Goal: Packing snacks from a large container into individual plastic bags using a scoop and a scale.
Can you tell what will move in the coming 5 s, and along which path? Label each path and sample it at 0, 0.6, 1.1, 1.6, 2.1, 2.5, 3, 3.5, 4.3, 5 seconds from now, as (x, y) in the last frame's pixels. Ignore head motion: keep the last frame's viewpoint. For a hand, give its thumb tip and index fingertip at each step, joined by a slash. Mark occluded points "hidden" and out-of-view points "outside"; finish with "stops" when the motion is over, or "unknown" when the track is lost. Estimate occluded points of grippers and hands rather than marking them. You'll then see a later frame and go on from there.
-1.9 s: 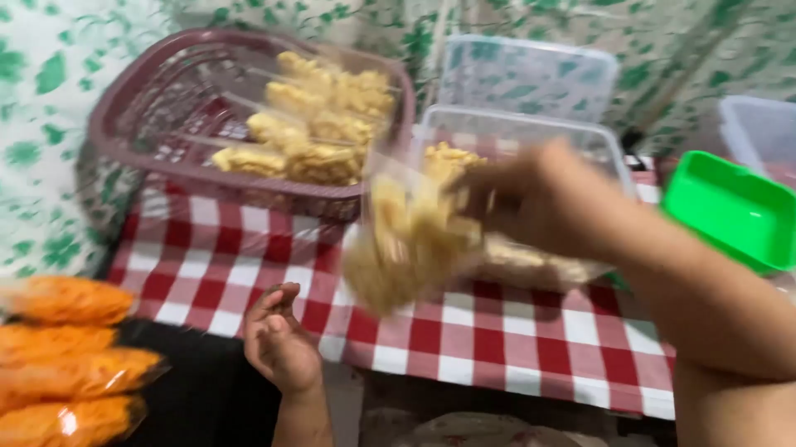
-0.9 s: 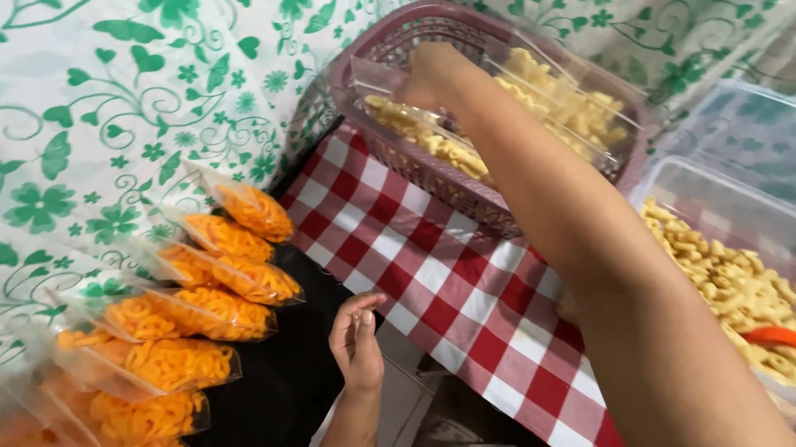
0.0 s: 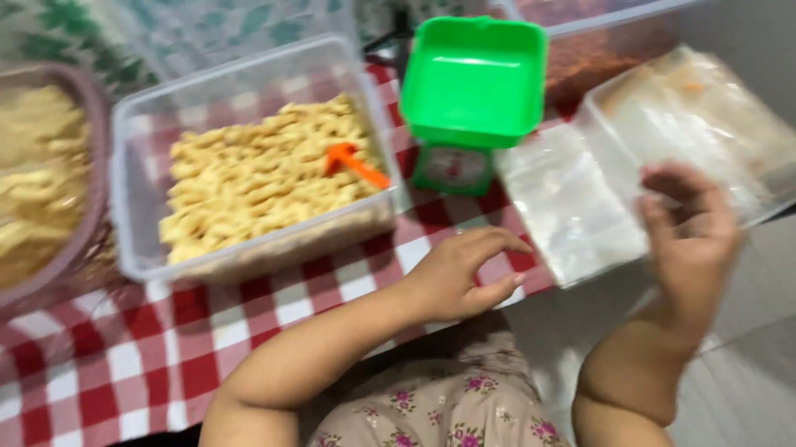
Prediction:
clear plastic bag: (572, 209) (572, 209) (629, 252) (495, 339) (83, 445) (100, 393) (249, 299) (243, 296) (103, 313) (252, 232)
left hand: (520, 279)/(526, 253) (551, 256)/(539, 197) (573, 248)/(591, 238) (401, 312)/(415, 301) (334, 409)/(232, 336) (334, 383)/(225, 309) (390, 345)/(325, 273) (367, 331)/(306, 266) (345, 288)/(364, 270) (303, 241)/(291, 195)
right hand: (640, 200)/(666, 170) (551, 294)/(598, 253) (563, 303)/(637, 265) (563, 322)/(582, 289) (292, 367)/(261, 333) (288, 339)/(264, 311) (351, 312)/(330, 274) (379, 278)/(353, 264) (329, 287)/(315, 250) (386, 275)/(367, 187)

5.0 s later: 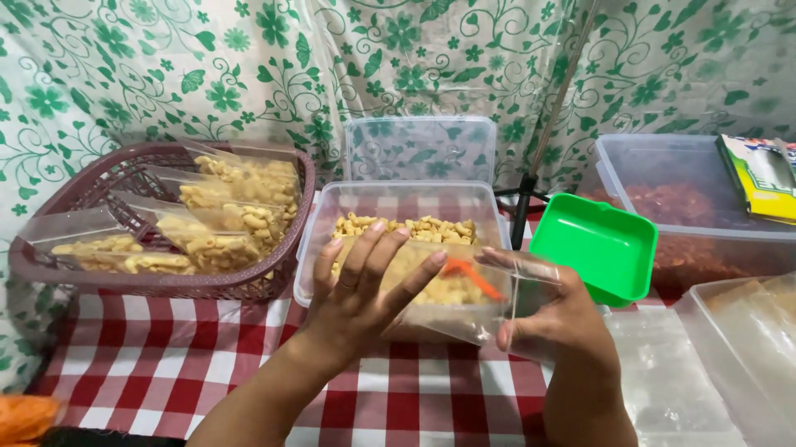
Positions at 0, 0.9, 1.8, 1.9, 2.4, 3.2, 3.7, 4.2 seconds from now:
clear plastic bag: (448, 292) (442, 265) (437, 262) (440, 264) (438, 269) stops
left hand: (430, 295)/(438, 255) (359, 249)/(343, 211) (351, 240)/(349, 220) (353, 239)/(352, 221) (357, 240)/(355, 231) (343, 245)/(342, 250) (336, 238)/(343, 240) (321, 244)/(331, 237)
right hand: (502, 344)/(489, 255) (480, 326)/(494, 248) (463, 321)/(476, 245) (462, 321)/(476, 246) (466, 326)/(475, 245) (465, 323)/(472, 243) (456, 325)/(463, 243) (466, 327)/(476, 243)

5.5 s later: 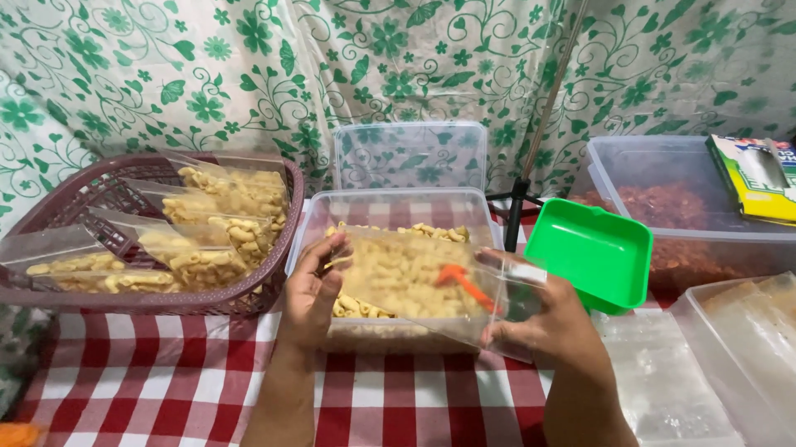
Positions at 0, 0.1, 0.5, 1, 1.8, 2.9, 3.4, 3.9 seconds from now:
clear plastic bag: (435, 286) (433, 286) (430, 287) (439, 274) (434, 273) (396, 286) (336, 299) (328, 286)
left hand: (341, 276)/(339, 239) (336, 262)/(342, 244) (326, 256)/(336, 257) (337, 270)/(344, 254) (344, 272)/(349, 266) (428, 297)/(374, 248) (353, 324)/(300, 275) (381, 335)/(286, 260)
right hand: (475, 350)/(483, 262) (469, 351)/(475, 262) (462, 344)/(472, 261) (484, 330)/(495, 250) (475, 331)/(485, 254) (542, 235)/(541, 204) unknown

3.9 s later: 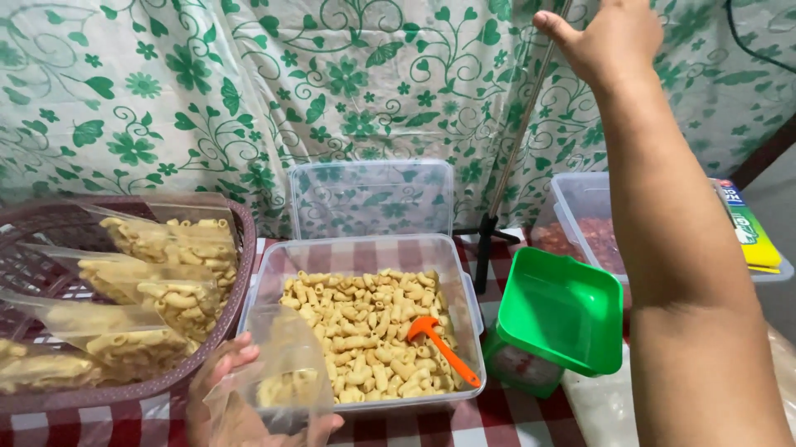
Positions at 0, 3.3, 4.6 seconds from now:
clear plastic bag: (276, 379) (274, 378) outside
orange plastic scoop: (442, 346) (442, 346) (415, 336)
left hand: (342, 426)/(223, 357) (224, 379)/(237, 354) outside
right hand: (539, 15)/outside outside (409, 371)/(422, 363)

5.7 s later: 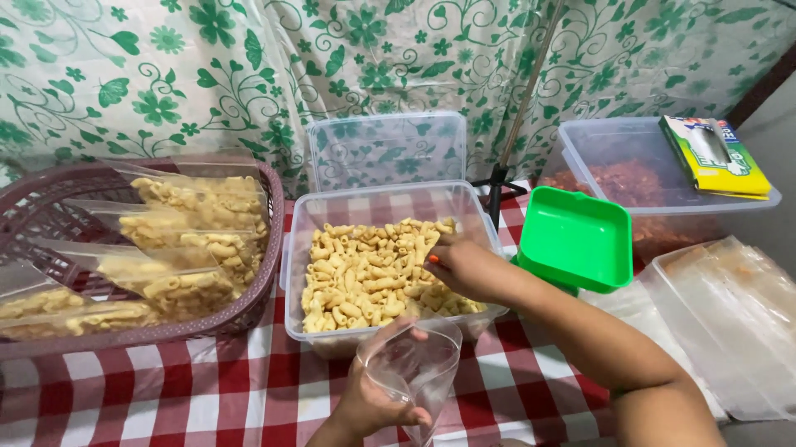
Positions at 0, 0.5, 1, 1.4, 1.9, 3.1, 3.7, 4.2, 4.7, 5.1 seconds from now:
clear plastic bag: (413, 375) (419, 367) (423, 357) (449, 324) (437, 318) stops
orange plastic scoop: (433, 260) (417, 259) (434, 270) (441, 255) stops
left hand: (424, 418)/(412, 318) (437, 415)/(414, 314) (439, 405)/(417, 308) (448, 359)/(458, 275) (424, 335)/(451, 273) (424, 326)/(449, 272) stops
right hand: (425, 266)/(435, 273) (426, 284)/(416, 276) (436, 255)/(440, 271) (458, 224)/(448, 227) stops

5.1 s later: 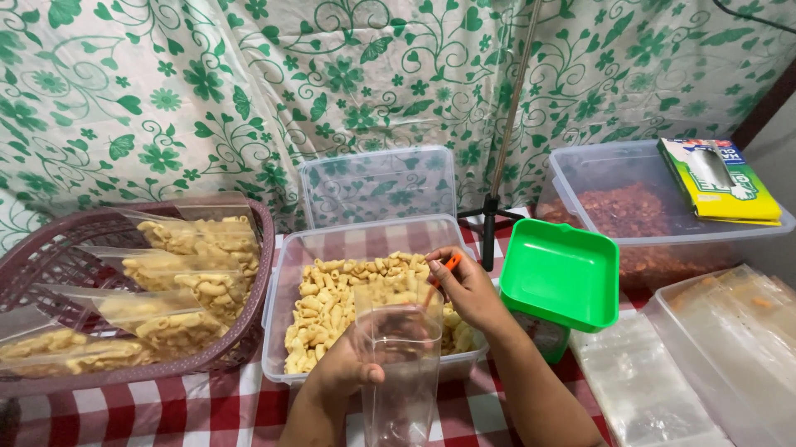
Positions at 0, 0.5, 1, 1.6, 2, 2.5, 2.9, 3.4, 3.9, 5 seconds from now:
clear plastic bag: (400, 366) (401, 367) (397, 375) (398, 386) (398, 375) stops
orange plastic scoop: (437, 282) (437, 282) (446, 263) (432, 288) (443, 239) (443, 267) (442, 284) (438, 285) (464, 243) (415, 294)
right hand: (434, 263)/(428, 262) (434, 263)/(428, 262) (469, 232)/(467, 228) (468, 302)/(466, 282) (457, 273)/(445, 266) (408, 341)/(395, 322) (432, 280)/(427, 282) (458, 262)/(455, 260) (511, 231)/(508, 220) (415, 339)/(408, 317)

